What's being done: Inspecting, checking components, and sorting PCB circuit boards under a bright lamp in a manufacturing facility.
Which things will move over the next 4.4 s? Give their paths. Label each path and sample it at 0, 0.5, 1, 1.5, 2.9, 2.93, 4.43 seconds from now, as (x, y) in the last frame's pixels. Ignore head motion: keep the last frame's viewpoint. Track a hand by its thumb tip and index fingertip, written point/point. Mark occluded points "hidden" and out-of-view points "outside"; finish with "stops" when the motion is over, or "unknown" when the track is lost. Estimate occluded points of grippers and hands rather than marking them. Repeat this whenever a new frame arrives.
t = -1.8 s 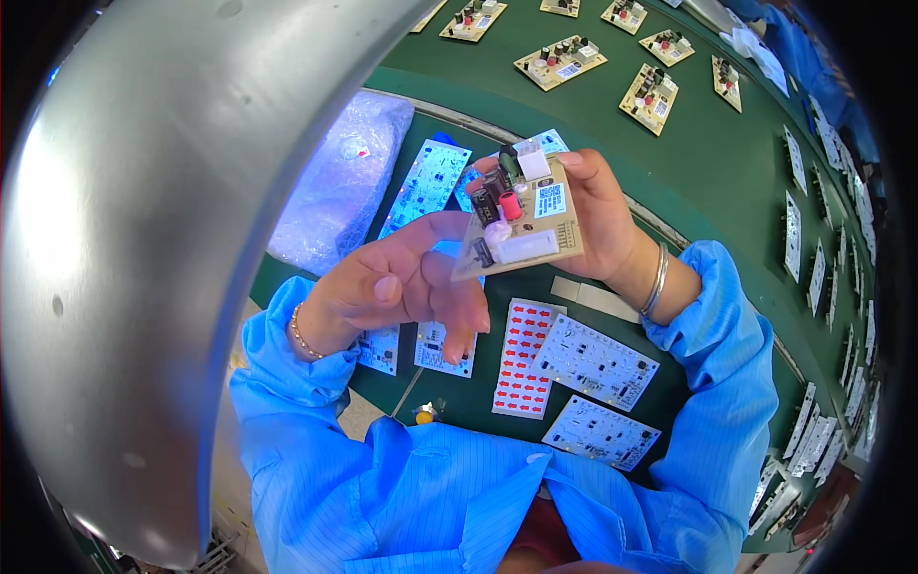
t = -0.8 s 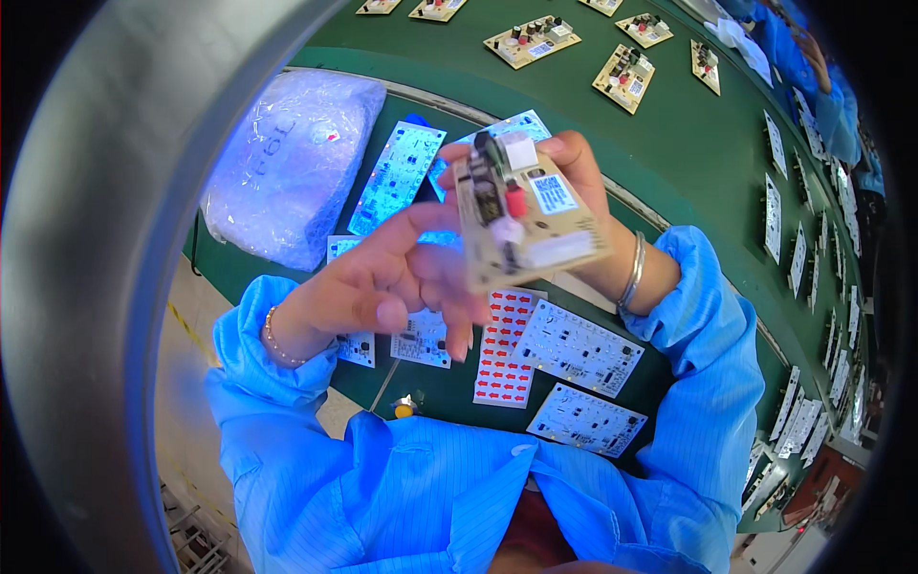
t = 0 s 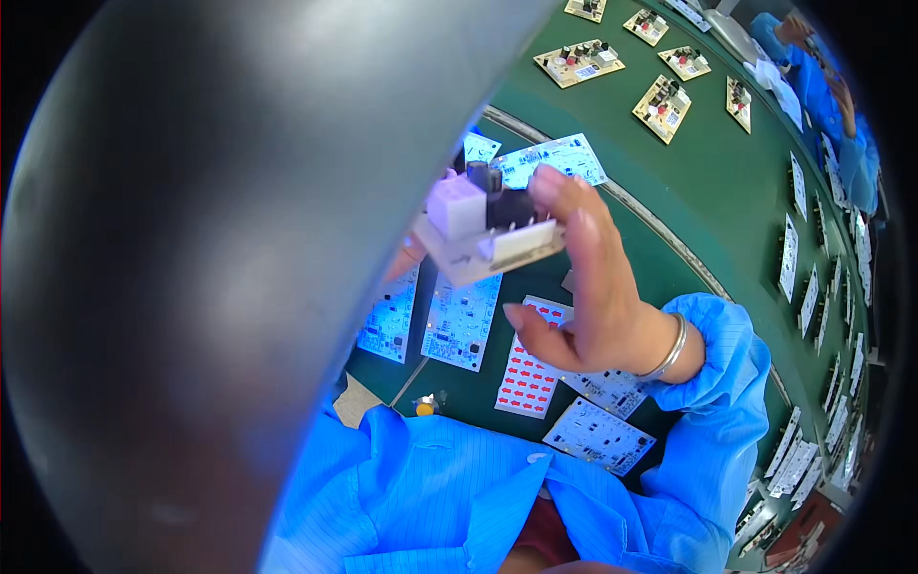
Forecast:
beige and white circuit board: (480, 230) (472, 220) (552, 220) (588, 215) (727, 164) stops
beige and white circuit board: (789, 258) (789, 258) (789, 258) (789, 258) (789, 258) (789, 258) (850, 238)
left hand: (383, 154)/(428, 137) (384, 153)/(442, 139) (404, 229)/(415, 184) (447, 286)/(438, 221) (473, 318)/(509, 270) (473, 318)/(508, 271) (473, 308)/(502, 281)
right hand: (522, 304)/(552, 200) (529, 298)/(540, 207) (586, 252)/(579, 157) (609, 190)/(577, 162) (677, 74)/(678, 74) (677, 74)/(679, 74) (764, 218)/(786, 193)

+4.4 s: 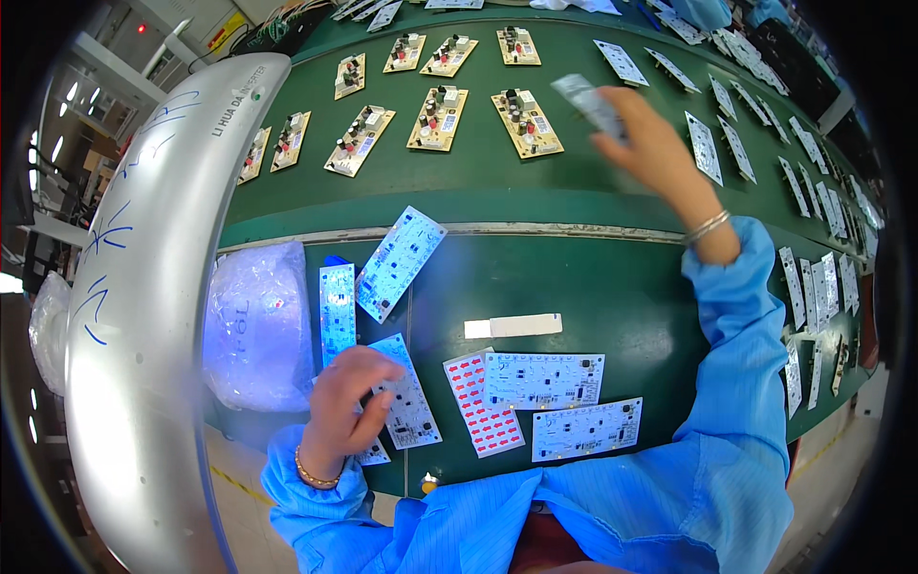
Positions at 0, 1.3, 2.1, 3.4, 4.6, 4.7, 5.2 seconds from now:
beige and white circuit board: (590, 105) (349, 339) (330, 320) (327, 321) (318, 304) (311, 306) (333, 315)
left hand: (391, 397)/(392, 369) (370, 381)/(261, 322) (340, 380)/(224, 340) (340, 378)/(233, 356) (292, 384)/(304, 305) (253, 367)/(327, 308) (254, 338)/(337, 310)
right hand: (600, 135)/(603, 94) (402, 324)/(362, 319) (397, 311)/(343, 235) (406, 308)/(353, 235) (403, 335)/(344, 225) (395, 329)/(342, 228) (383, 281)/(342, 221)

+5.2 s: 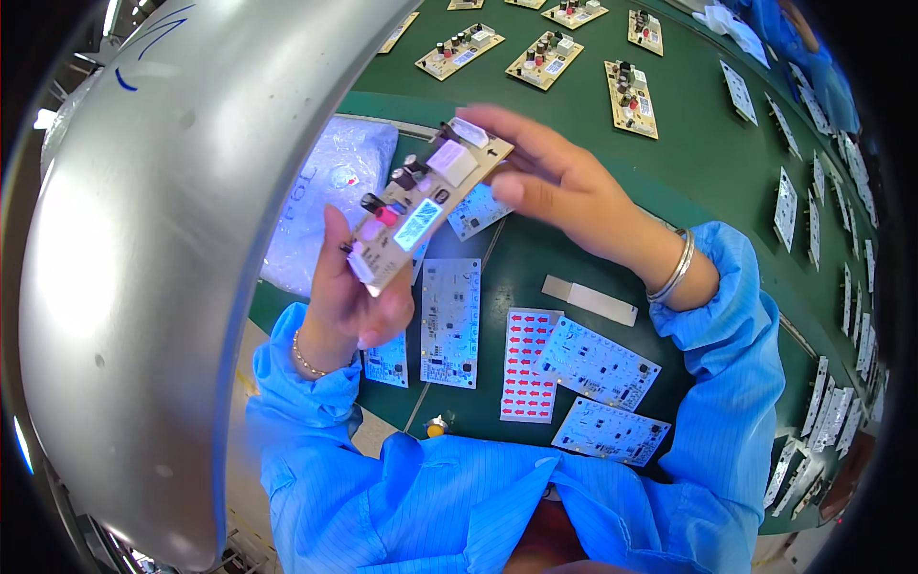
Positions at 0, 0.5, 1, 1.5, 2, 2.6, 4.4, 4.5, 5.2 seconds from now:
beige and white circuit board: (425, 201) (442, 219) (439, 225) (431, 198) (421, 250) (415, 238) (672, 106) (671, 105) (641, 104)
beige and white circuit board: (737, 92) (737, 92) (737, 92) (737, 92) (737, 92) (737, 92) (737, 92) (737, 92) (721, 81)
left hand: (315, 205)/(423, 204) (337, 236)/(452, 307) (335, 262)/(457, 319) (325, 199)/(414, 212) (369, 204)/(429, 218) (346, 201)/(385, 201) (352, 193)/(408, 210) (351, 192)/(407, 210) (352, 211)/(400, 220)
right hand: (507, 178)/(471, 113) (500, 158)/(456, 161) (493, 174)/(453, 176) (503, 209)/(486, 132) (465, 317)/(486, 230) (476, 316)/(500, 196) (711, 121)/(720, 93) (703, 113)/(711, 86) (701, 89)/(720, 94)

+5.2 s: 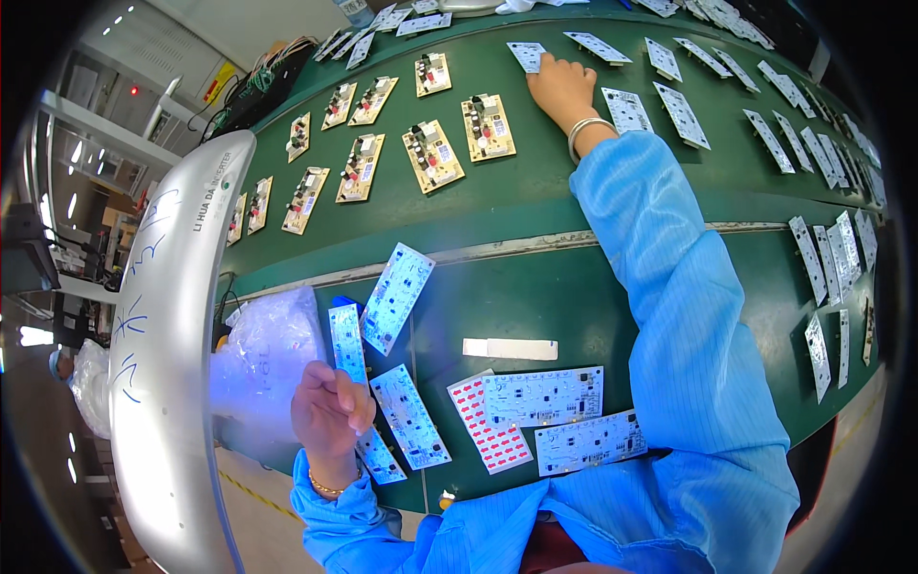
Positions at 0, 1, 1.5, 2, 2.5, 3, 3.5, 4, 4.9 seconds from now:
beige and white circuit board: (529, 57) (348, 341) (352, 354) (347, 363) (354, 359) (356, 363) (350, 363) (351, 349) (354, 347)
left hand: (296, 382)/(326, 374) (372, 375)/(291, 349) (378, 386)/(313, 354) (375, 396)/(282, 380) (376, 394)/(287, 373) (373, 403)/(258, 373) (373, 400)/(256, 386) (371, 394)/(263, 370) (363, 394)/(268, 361)
right hand: (526, 76)/(546, 64) (433, 300)/(361, 284) (427, 331)/(365, 294) (420, 327)/(370, 297) (422, 322)/(371, 299) (425, 337)/(376, 305) (420, 334)/(371, 299) (413, 329)/(369, 283) (419, 336)/(365, 284)

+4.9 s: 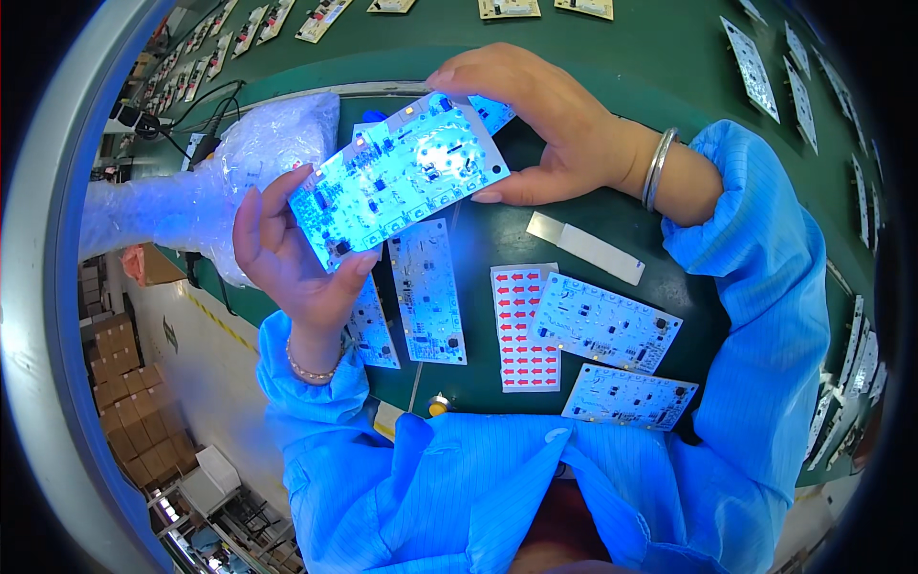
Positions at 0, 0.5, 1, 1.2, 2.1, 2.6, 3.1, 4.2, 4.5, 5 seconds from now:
beige and white circuit board: (397, 179) (391, 179) (416, 181) (416, 187) (419, 208) (383, 177) outside (603, 3) stops
beige and white circuit board: (750, 69) (750, 69) (750, 69) (750, 69) (750, 69) (750, 69) (750, 69) (722, 49) outside (388, 199)
left hand: (376, 254)/(241, 185) (300, 241)/(332, 177) (293, 208)/(389, 192) (286, 221)/(383, 194) (271, 286)/(413, 232) (290, 192)/(348, 167) (321, 203)/(364, 189) (319, 216)/(357, 205) (351, 241)/(324, 197) (395, 239)/(295, 180)
right hand: (483, 189)/(433, 86) (446, 154)/(445, 136) (459, 72)/(441, 141) (460, 89)/(437, 124) (467, 132)/(455, 161) (459, 139)/(439, 187) outside (686, 28)/(709, 25) (580, 43)/outside (428, 215)/(343, 195)

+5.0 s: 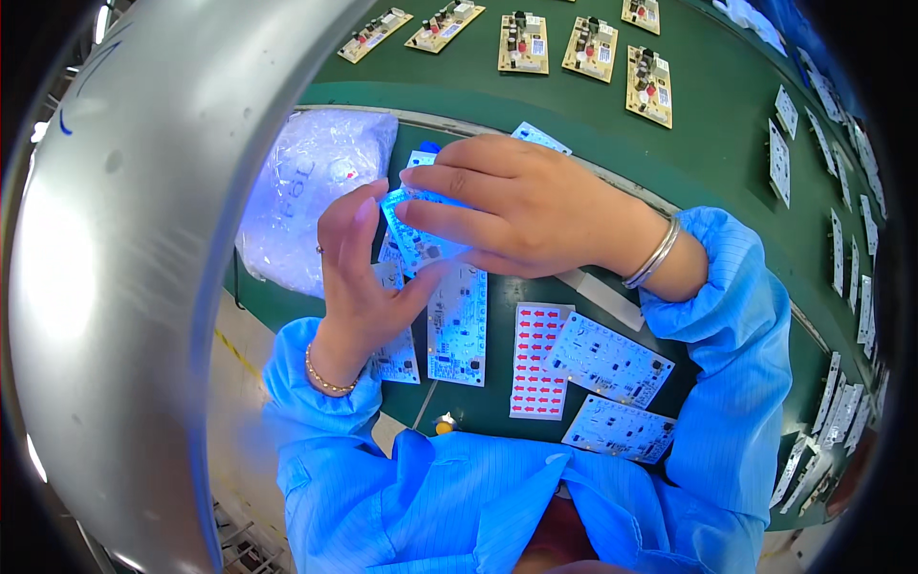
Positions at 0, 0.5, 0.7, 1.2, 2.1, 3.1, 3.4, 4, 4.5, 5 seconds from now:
beige and white circuit board: (438, 222) (439, 220) (433, 212) (433, 199) (434, 197) (428, 212) (423, 214) (432, 215) (442, 212) (435, 217)
left hand: (438, 260)/(374, 184) (427, 274)/(335, 200) (414, 275)/(271, 220) (404, 268)/(273, 220) (405, 266)/(276, 215) (405, 275)/(283, 206) (410, 273)/(284, 208) (397, 255)/(323, 178) (367, 188)/(410, 185) (362, 190)/(400, 174)
right hand: (477, 243)/(416, 208) (501, 228)/(467, 155) (508, 218)/(503, 119) (509, 209)/(511, 118) (512, 204)/(508, 114) (512, 195)/(493, 142) (516, 195)/(498, 145) (515, 186)/(503, 151) (514, 129)/(521, 178) (518, 149)/(508, 206)

